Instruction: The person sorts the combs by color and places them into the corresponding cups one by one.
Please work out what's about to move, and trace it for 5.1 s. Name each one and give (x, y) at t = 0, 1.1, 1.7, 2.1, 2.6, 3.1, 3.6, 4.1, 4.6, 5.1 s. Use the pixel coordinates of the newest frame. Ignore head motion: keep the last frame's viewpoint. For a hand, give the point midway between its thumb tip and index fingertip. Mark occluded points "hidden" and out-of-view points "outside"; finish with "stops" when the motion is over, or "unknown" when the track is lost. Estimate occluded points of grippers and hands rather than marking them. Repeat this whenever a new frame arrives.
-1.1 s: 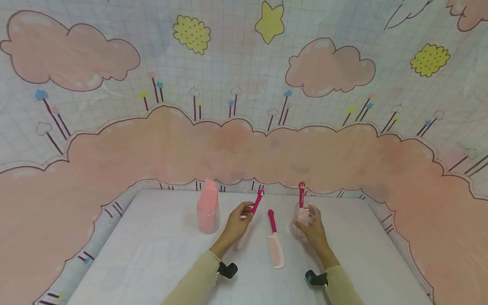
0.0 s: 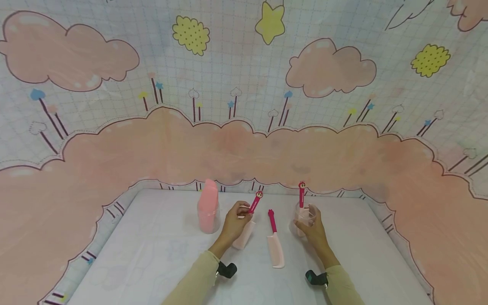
pale pink comb with red handle: (249, 220) (258, 213) (268, 207) (275, 203) (282, 198) (287, 195) (292, 193) (296, 191) stops
left hand: (246, 210) (254, 203) (264, 199) (268, 195) (272, 190) (278, 187) (283, 186) (285, 185) (287, 183) (290, 184)

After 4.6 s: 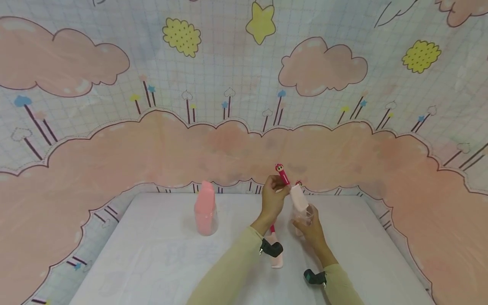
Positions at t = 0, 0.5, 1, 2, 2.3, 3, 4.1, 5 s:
pale pink comb with red handle: (294, 189) (295, 190) (298, 196) (297, 206) stops
left hand: (283, 182) (286, 184) (289, 187) (290, 198) (290, 200) (290, 201) (278, 202) (269, 212)

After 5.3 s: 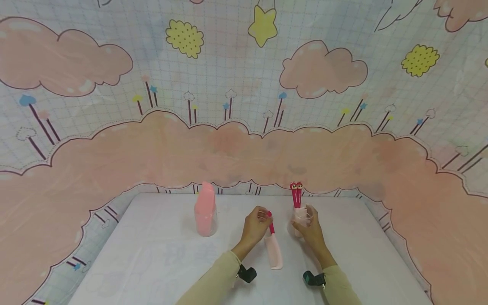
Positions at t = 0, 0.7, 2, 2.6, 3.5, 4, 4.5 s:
pale pink comb with red handle: (273, 240) (273, 240) (273, 240) (273, 239) (264, 235) (264, 229) (263, 225)
left hand: (265, 215) (264, 219) (264, 224) (266, 226) (262, 222) (263, 217) (261, 213)

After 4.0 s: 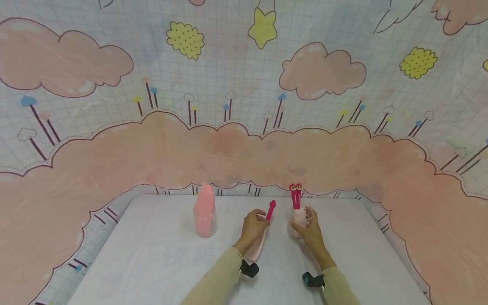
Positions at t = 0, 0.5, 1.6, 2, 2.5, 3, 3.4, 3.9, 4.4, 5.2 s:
pale pink comb with red handle: (264, 230) (262, 226) (256, 224) (259, 222) (258, 218) (259, 212) (261, 208) (265, 200) (273, 194) (282, 188)
left hand: (263, 218) (261, 214) (253, 211) (256, 211) (257, 209) (253, 202) (255, 198) (257, 191) (264, 186) (273, 180)

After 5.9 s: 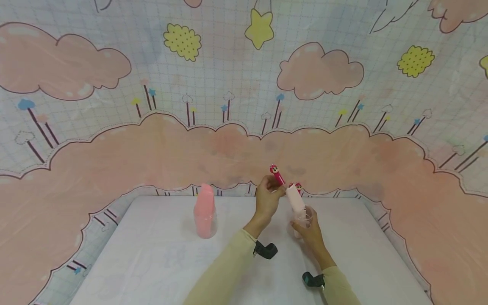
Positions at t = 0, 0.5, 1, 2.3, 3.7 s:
pale pink comb with red handle: (288, 189) (293, 193) (295, 199) (296, 209) (295, 211)
left hand: (279, 182) (283, 187) (285, 192) (290, 202) (273, 208)

